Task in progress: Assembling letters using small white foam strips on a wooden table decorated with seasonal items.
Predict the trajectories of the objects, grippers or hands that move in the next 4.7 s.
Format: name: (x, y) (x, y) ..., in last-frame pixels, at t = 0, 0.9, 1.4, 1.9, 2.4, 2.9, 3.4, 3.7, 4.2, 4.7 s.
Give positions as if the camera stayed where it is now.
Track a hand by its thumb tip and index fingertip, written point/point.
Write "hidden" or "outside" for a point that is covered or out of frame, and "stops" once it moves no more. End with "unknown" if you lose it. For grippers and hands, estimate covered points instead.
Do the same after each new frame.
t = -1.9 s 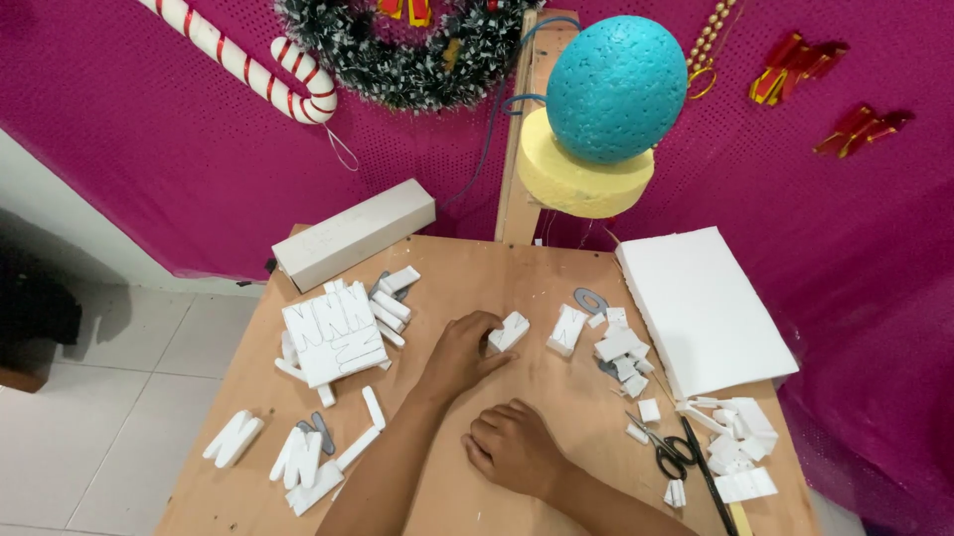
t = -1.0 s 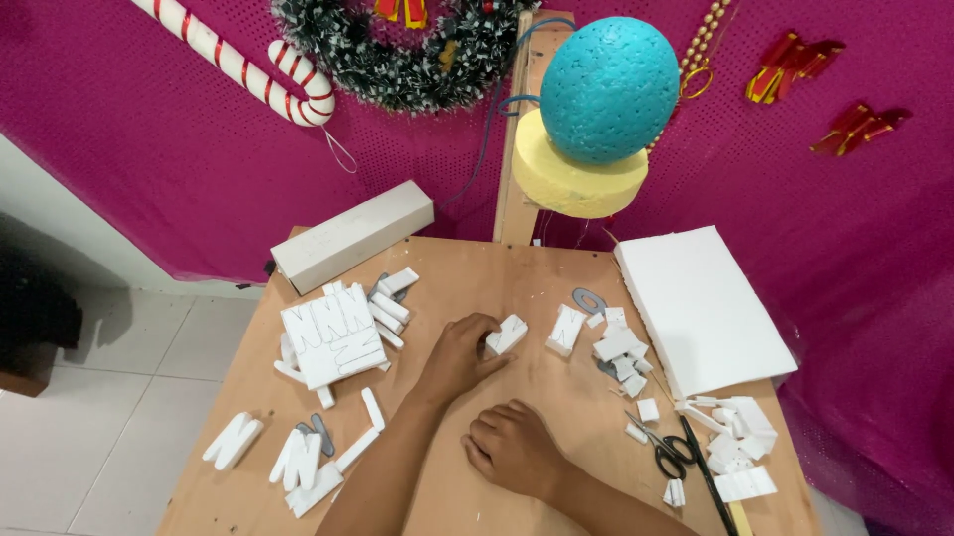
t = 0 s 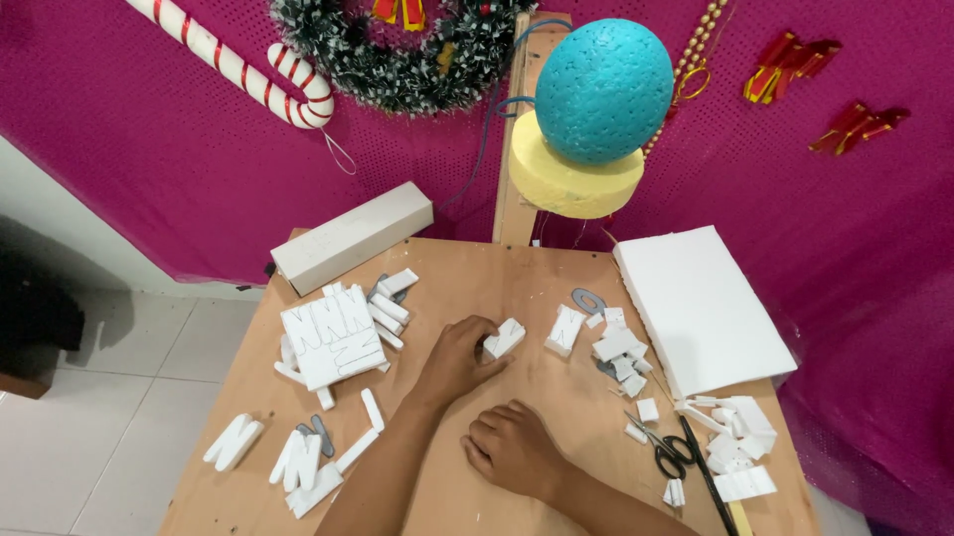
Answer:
right hand: (469, 436)/(484, 445) (468, 436)/(483, 445) (467, 436)/(484, 445) (467, 436)/(484, 445) (467, 436)/(484, 445) (467, 435)/(485, 446) (466, 435)/(484, 444) (466, 435)/(483, 444) (482, 415)/(504, 434) (516, 374)/(530, 353)

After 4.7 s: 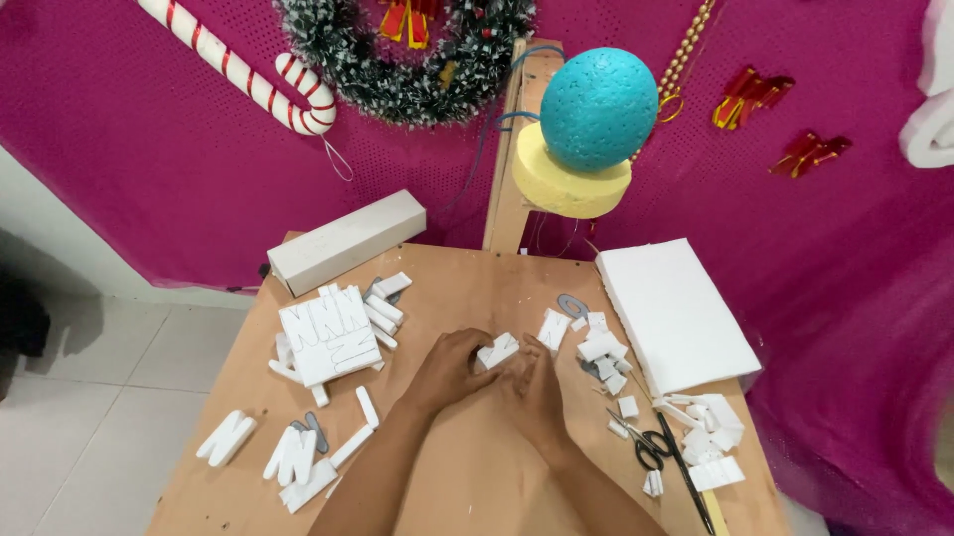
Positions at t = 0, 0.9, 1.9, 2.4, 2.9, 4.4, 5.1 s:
small white foam letter N block: (498, 351) (509, 379) (500, 379) (498, 379) (490, 370) (515, 344) (514, 345)
left hand: (502, 372)/(491, 350) (493, 392)/(507, 368) (483, 382)/(507, 366) (464, 370)/(489, 346) (504, 403)/(483, 366) (500, 373)/(506, 351) (500, 371)/(506, 351)
right hand: (508, 373)/(521, 354) (535, 391)/(532, 365) (537, 390)/(537, 360) (505, 408)/(513, 375) (506, 416)/(500, 388) (521, 368)/(525, 347) (520, 367)/(524, 348)

